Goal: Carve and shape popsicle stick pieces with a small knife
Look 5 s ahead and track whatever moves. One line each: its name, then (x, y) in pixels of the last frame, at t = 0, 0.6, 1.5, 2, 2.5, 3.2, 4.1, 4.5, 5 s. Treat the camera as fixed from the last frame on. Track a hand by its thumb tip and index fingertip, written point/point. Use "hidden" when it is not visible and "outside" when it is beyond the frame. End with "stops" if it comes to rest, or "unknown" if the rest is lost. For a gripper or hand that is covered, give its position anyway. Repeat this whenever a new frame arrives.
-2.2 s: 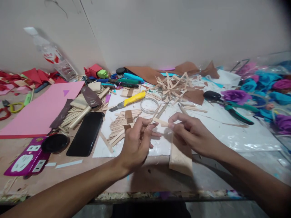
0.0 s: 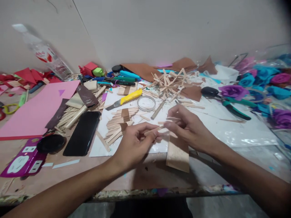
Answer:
short popsicle stick piece: (160, 127) (156, 123) (160, 121) (161, 119) (161, 119) (162, 123) (170, 152) (171, 162) (161, 126)
thin popsicle stick: hidden hidden hidden (157, 122) (153, 122) (156, 126) (171, 166) (174, 177) (154, 133)
left hand: (160, 129)/(160, 128) (154, 121)/(147, 125) (155, 127)/(151, 129) (150, 122)/(143, 115) (144, 122)/(148, 123) (146, 125)/(149, 127) (156, 155)/(165, 157) (157, 161)/(167, 165) (157, 128)/(154, 124)
right hand: (166, 120)/(170, 121) (163, 125)/(168, 136) (164, 125)/(166, 135) (169, 121)/(171, 129) (166, 121)/(171, 129) (170, 122)/(174, 132) (176, 147)/(180, 157) (175, 152)/(184, 163) (167, 126)/(168, 136)

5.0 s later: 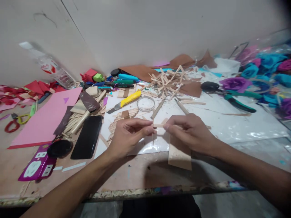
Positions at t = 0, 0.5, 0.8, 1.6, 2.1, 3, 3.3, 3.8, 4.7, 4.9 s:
short popsicle stick piece: (159, 125) (160, 131) (160, 133) (156, 133) (161, 133) (175, 106) (170, 108) (171, 110) hidden hidden
thin popsicle stick: (153, 133) (155, 129) (155, 129) (158, 131) (163, 131) (147, 121) (145, 121) (150, 122) (156, 123) (157, 126)
left hand: (156, 128)/(153, 124) (159, 133)/(154, 134) (160, 133)/(154, 134) (166, 139)/(161, 132) (170, 139)/(162, 135) (155, 130)/(150, 129) (154, 131)/(150, 132) (159, 135)/(153, 131) (149, 131)/(150, 131) (148, 131)/(150, 132)
right hand: (165, 125)/(167, 135) (164, 131)/(169, 141) (164, 132)/(168, 142) (163, 131)/(168, 142) (171, 131)/(180, 139) (186, 105)/(196, 115) (183, 108)/(192, 117) (182, 109)/(189, 117) (175, 119)/(176, 121) (174, 118)/(175, 118)

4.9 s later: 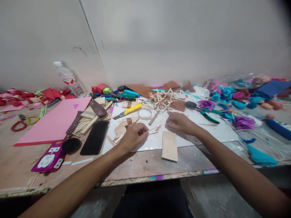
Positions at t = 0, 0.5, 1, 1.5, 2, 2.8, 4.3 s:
yellow utility knife: (129, 111) (129, 111) (129, 111) (128, 113) (136, 100) (167, 127) (173, 112)
thin popsicle stick: (154, 129) (157, 138) (151, 134) (158, 141) (167, 141) (152, 120) (155, 125)
left hand: (147, 133)/(149, 134) (150, 137)/(152, 141) (148, 136)/(150, 137) (153, 140)/(154, 144) (159, 143)/(164, 140) (156, 127)/(152, 129) (157, 131)/(156, 134)
right hand: (166, 124)/(167, 125) (163, 126)/(164, 126) (155, 136)/(154, 136) (139, 113)/(133, 110) (141, 105)/(137, 100) (164, 127)/(164, 126) (169, 113)/(170, 111)

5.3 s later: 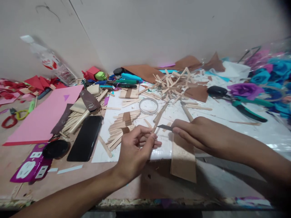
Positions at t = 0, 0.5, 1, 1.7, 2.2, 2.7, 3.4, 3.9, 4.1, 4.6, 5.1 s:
yellow utility knife: (180, 130) (179, 134) (178, 135) (181, 132) (182, 132) (186, 121) (176, 146) (176, 140) (177, 145) (174, 145) (171, 143)
thin popsicle stick: (157, 122) (159, 121) (162, 123) (162, 130) (164, 132) (164, 133) (163, 136) (163, 134) (163, 135) (162, 136) (162, 138)
left hand: (157, 134)/(155, 134) (160, 133)/(156, 133) (159, 133)/(157, 131) (157, 131)/(159, 131) (158, 132)/(160, 135) (157, 132)/(159, 135) (163, 141)/(162, 143) (160, 137)/(159, 139) (160, 138)/(160, 139) (162, 140)/(161, 142) (165, 143)/(163, 145)
right hand: (173, 132)/(181, 137) (174, 136)/(179, 143) (173, 136)/(179, 143) (175, 137)/(181, 131) (175, 136)/(181, 131) (177, 128)/(185, 120) (169, 137)/(169, 137) (170, 135)/(173, 135) (169, 138)/(172, 137) (167, 137)/(170, 138) (167, 137)/(169, 139)

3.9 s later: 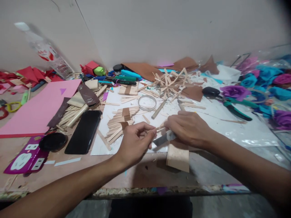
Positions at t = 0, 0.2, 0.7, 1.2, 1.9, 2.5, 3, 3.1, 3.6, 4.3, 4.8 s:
yellow utility knife: (172, 134) (173, 138) (171, 139) (168, 137) (173, 139) (173, 138) (170, 135) (171, 135) (183, 136) (173, 126) (171, 128)
thin popsicle stick: (160, 129) (160, 129) (159, 131) (159, 132) (156, 129) (160, 127) (161, 130) (162, 129) (161, 123) (163, 117) (163, 119)
left hand: (158, 131)/(157, 133) (158, 132)/(157, 133) (160, 134)/(158, 136) (163, 136)/(160, 138) (158, 131)/(156, 131) (162, 137)/(159, 134) (157, 143)/(161, 136) (157, 144)/(161, 136) (160, 128)/(158, 128) (160, 128)/(154, 127) (160, 131)/(160, 129)
right hand: (167, 129)/(169, 130) (166, 132)/(168, 132) (165, 131)/(166, 132) (164, 131)/(165, 134) (166, 132)/(166, 132) (166, 129)/(165, 129) (165, 129)/(165, 131) (165, 129)/(165, 131) (171, 131)/(172, 134) (158, 131)/(173, 124) (156, 132)/(172, 126)

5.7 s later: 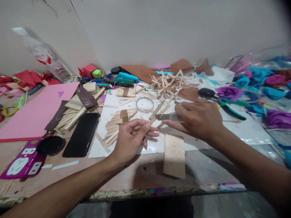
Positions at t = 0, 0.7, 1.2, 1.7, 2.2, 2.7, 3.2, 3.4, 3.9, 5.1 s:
yellow utility knife: (180, 116) (177, 134) (177, 136) (176, 137) (177, 130) (192, 99) (191, 97) (193, 99) (199, 104) (199, 104)
flat wooden block: (174, 156) (174, 156) (174, 156) (174, 156) (174, 156) (174, 156) (174, 156) (177, 157) (176, 145) (174, 142)
thin popsicle stick: (160, 114) (163, 120) (164, 120) (164, 119) (164, 120) (153, 124) (159, 128) stops
left hand: (153, 124)/(152, 128) (156, 128)/(156, 129) (155, 135)/(157, 130) (154, 135)/(157, 129) (153, 133)/(157, 131) (147, 137)/(146, 137) (159, 155)/(160, 149) (161, 164)/(167, 151) (168, 165)/(173, 151) (169, 164)/(175, 147)
right hand: (164, 122)/(181, 115) (163, 126)/(170, 128) (164, 128)/(162, 127) (162, 131)/(165, 131) (170, 123)/(170, 126) (183, 100)/(185, 94) (185, 99)/(187, 91) (170, 109)/(173, 108) (168, 115)/(168, 118) (171, 116)/(171, 119)

